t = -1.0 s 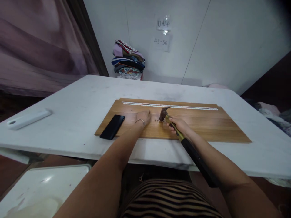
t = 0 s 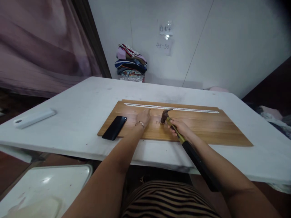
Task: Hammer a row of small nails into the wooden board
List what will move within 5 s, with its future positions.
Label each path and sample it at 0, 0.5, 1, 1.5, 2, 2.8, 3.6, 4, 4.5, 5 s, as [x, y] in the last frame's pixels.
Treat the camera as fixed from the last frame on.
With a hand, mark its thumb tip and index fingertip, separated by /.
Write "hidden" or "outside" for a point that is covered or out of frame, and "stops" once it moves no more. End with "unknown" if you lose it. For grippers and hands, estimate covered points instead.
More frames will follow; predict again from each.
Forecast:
left hand: [148, 112]/[150, 112] [133, 107]/[136, 109] [142, 122]/[145, 123] [143, 122]/[144, 126] [141, 123]/[143, 125] [148, 123]/[149, 125] [149, 124]/[152, 126] [148, 122]/[149, 124] stops

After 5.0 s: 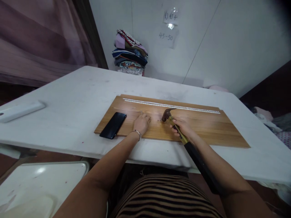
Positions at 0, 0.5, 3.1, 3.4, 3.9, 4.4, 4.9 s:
left hand: [149, 119]/[150, 122] [148, 119]/[148, 121] [147, 118]/[147, 118] [146, 117]/[147, 117] stops

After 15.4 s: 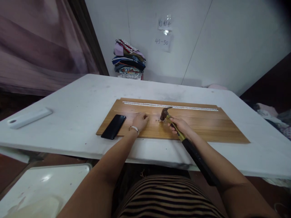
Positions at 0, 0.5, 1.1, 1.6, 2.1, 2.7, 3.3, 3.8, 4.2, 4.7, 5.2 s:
left hand: [147, 117]/[148, 118] [147, 118]/[148, 118] [147, 117]/[148, 118] [147, 117]/[148, 118] [144, 116]/[146, 114] [153, 122]/[151, 124] stops

